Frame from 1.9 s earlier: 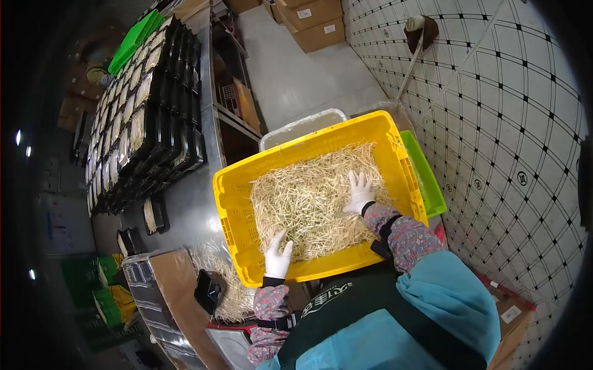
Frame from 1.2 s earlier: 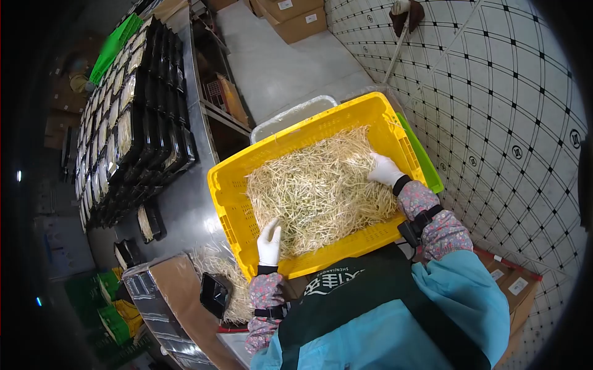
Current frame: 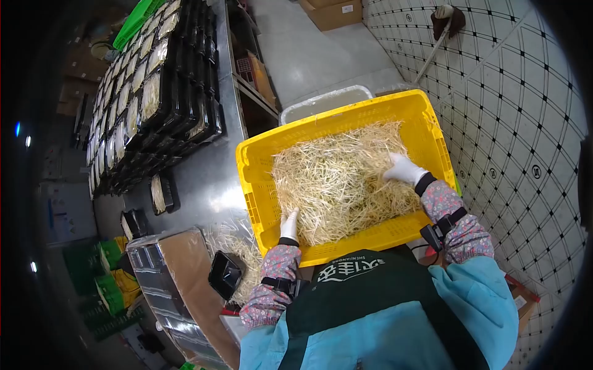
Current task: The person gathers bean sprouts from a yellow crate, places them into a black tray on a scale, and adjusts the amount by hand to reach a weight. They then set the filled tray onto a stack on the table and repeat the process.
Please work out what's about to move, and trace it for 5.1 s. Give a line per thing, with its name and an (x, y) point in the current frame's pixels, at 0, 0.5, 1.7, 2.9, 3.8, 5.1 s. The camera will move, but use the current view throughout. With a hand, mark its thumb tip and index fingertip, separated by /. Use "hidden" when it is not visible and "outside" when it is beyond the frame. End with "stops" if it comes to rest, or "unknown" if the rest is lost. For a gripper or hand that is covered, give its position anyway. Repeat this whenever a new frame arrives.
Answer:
bunch of bean sprouts: (332, 196) (323, 191) (326, 184) (292, 166) (315, 209) (335, 184)
left hand: (299, 207)/(288, 211) (315, 196)/(321, 190) (304, 189)/(301, 188) (289, 166)/(280, 161) (316, 239)/(300, 196) (327, 208)/(318, 161)
right hand: (381, 180)/(379, 158) (331, 192)/(330, 166) (337, 175)/(349, 161) (291, 163)/(289, 154) (348, 226)/(317, 198) (353, 200)/(338, 156)

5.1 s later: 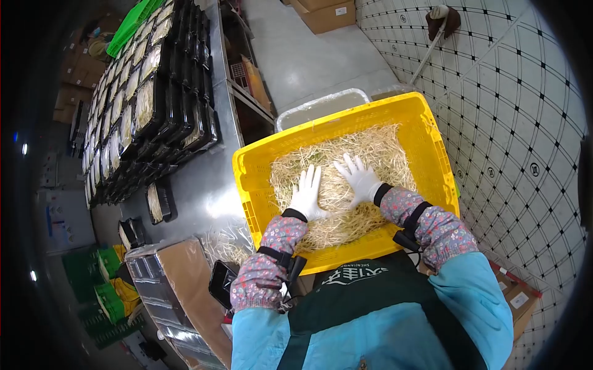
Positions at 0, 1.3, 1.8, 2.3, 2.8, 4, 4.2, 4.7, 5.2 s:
black plastic tray: (223, 283) (223, 283) (223, 283) (223, 283) (230, 289) (247, 363) (246, 360) (243, 369) (244, 355)
bunch of bean sprouts: (334, 190) (321, 221) (322, 200) (323, 195) (315, 207) (248, 363) (250, 360) (243, 369) (244, 352)
left hand: (327, 214)/(316, 168) (310, 219)/(310, 215) (246, 256)/(245, 242) (218, 309)/(216, 315) (220, 309)/(219, 309) (251, 365)/(238, 366) (251, 363)/(240, 363) outside (243, 351)/(232, 352)
right hand: (352, 205)/(337, 162) (329, 241)/(314, 199) (331, 212)/(320, 171) (335, 206)/(324, 176) (333, 222)/(312, 184) (257, 361)/(238, 364) (260, 360)/(245, 362) (225, 346)/(200, 346) (237, 345)/(235, 341)

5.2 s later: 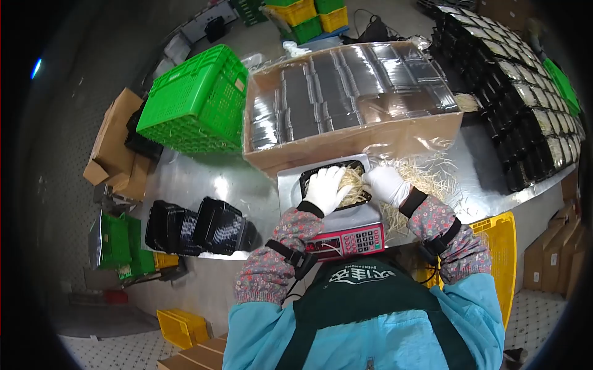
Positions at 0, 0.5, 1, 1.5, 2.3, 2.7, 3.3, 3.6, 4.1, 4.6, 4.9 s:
loose pile of bean sprouts: (419, 185) (419, 185) (419, 185) (419, 185) (414, 183) (433, 171) (436, 179) (447, 178) (431, 179) (415, 186) (409, 186)
left hand: (349, 189)/(343, 170) (328, 196)/(302, 164) (343, 200)/(332, 171) (343, 199)/(333, 162) (396, 191)/(398, 175) (410, 205)/(419, 194) (415, 187)/(418, 177) (413, 188)/(421, 181) (415, 213)/(419, 198) (377, 248)/(386, 233) (336, 240)/(340, 225)
right hand: (367, 186)/(370, 184) (358, 161)/(355, 156) (339, 181)/(338, 169) (433, 164)/(444, 144) (426, 193)/(424, 181) (442, 177)/(443, 165) (441, 195)/(442, 187) (463, 170)/(463, 168) (427, 190)/(435, 171) (424, 189)/(429, 178) (418, 192)/(423, 180)

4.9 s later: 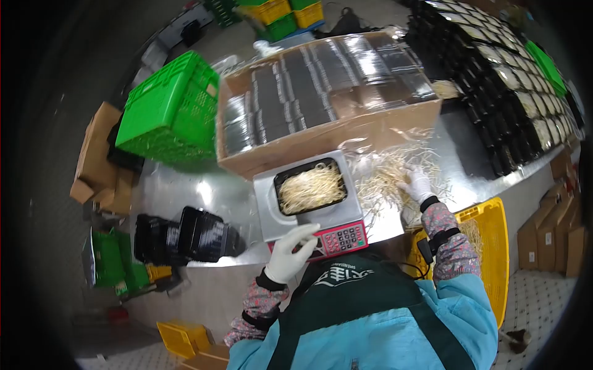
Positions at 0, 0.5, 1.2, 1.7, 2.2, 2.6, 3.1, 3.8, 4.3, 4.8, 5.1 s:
left hand: (312, 243)/(316, 227) (245, 214)/(239, 201) (301, 195)/(297, 178) (284, 196)/(280, 178) (257, 195)/(248, 176) (301, 198)/(295, 179) (274, 195)/(266, 178) (320, 191)/(315, 170) (279, 196)/(270, 178) (309, 193)/(308, 172) (305, 195)/(293, 172)
right hand: (399, 185)/(403, 171) (403, 174)/(407, 163) (322, 187)/(324, 177) (395, 160)/(391, 154) (340, 170)/(333, 157) (327, 182)/(326, 177) (388, 177)/(387, 159) (351, 167)/(356, 165) (314, 183)/(308, 165) (305, 189)/(313, 173) (333, 108)/(339, 91)

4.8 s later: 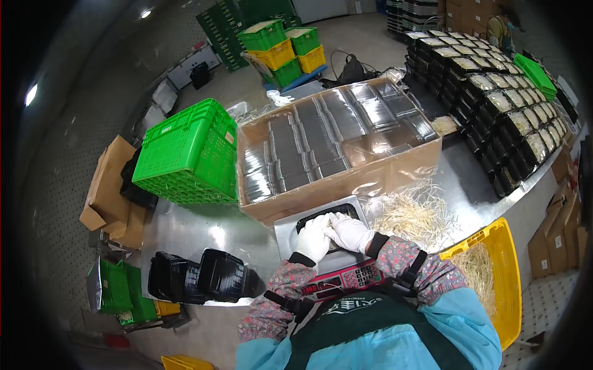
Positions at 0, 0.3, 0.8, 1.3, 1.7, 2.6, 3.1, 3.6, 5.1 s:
black plastic tray: (328, 227) (331, 230) (332, 230) (328, 233) (329, 228) (331, 229) (406, 195) (448, 120) (445, 117)
black plastic tray: (221, 275) (221, 275) (221, 275) (221, 275) (221, 275) (221, 275) (221, 275) (221, 275) (205, 257)
clear plastic lid: hidden hidden (361, 151) (331, 238) (329, 227) (331, 228) (405, 194) (448, 119) (445, 115)
bunch of bean sprouts: (329, 229) (334, 231) (336, 231) (328, 235) (329, 229) (331, 230) (407, 194) (449, 119) (445, 115)
left hand: (329, 235)/(328, 216) (327, 237)/(315, 217) (316, 229)/(320, 215) (302, 250)/(301, 238) (299, 219)/(299, 214) (311, 251)/(306, 249) (355, 207)/(352, 192) (315, 230)/(310, 222) (211, 261)/(209, 264)
right hand: (326, 232)/(332, 217) (349, 158)/(352, 142) (374, 133)/(372, 127) (362, 233)/(355, 205) (347, 206)/(351, 203) (361, 238)/(370, 233) (430, 184)/(427, 179) (453, 122)/(457, 125) (424, 164)/(417, 159)

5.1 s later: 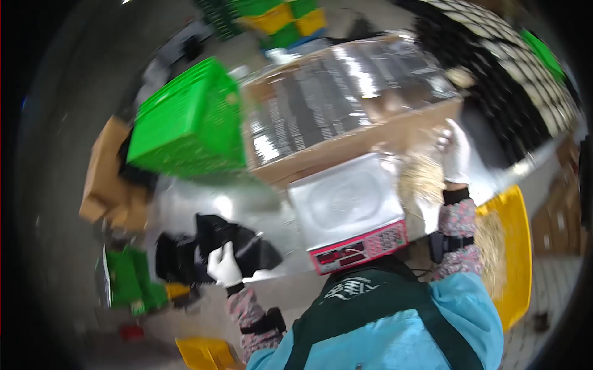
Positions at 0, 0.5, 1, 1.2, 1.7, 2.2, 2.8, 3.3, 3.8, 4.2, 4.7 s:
black plastic tray: (222, 238) (436, 167) (426, 168) stops
bunch of bean sprouts: hidden hidden hidden hidden hidden hidden (471, 263) (464, 265) (487, 262) (477, 261) (497, 257)
left hand: (231, 242)/(229, 246) (428, 186)/(434, 184) (484, 259)/(501, 242) (478, 266)/(499, 252) (467, 266)/(472, 261) (478, 262)/(490, 250) (461, 248)/(473, 244) (456, 250)/(464, 235) (484, 263)/(483, 260) (478, 250)/(476, 243) (482, 262)/(485, 240)
right hand: (456, 128)/(448, 122) (539, 283)/(541, 276) (512, 301)/(516, 301) (505, 280)/(503, 286) (481, 269)/(483, 259) (483, 265)/(490, 259) (472, 286)/(482, 274) (461, 293)/(464, 289) (484, 276)/(482, 269) (478, 275)/(477, 275) (506, 261)/(515, 257)

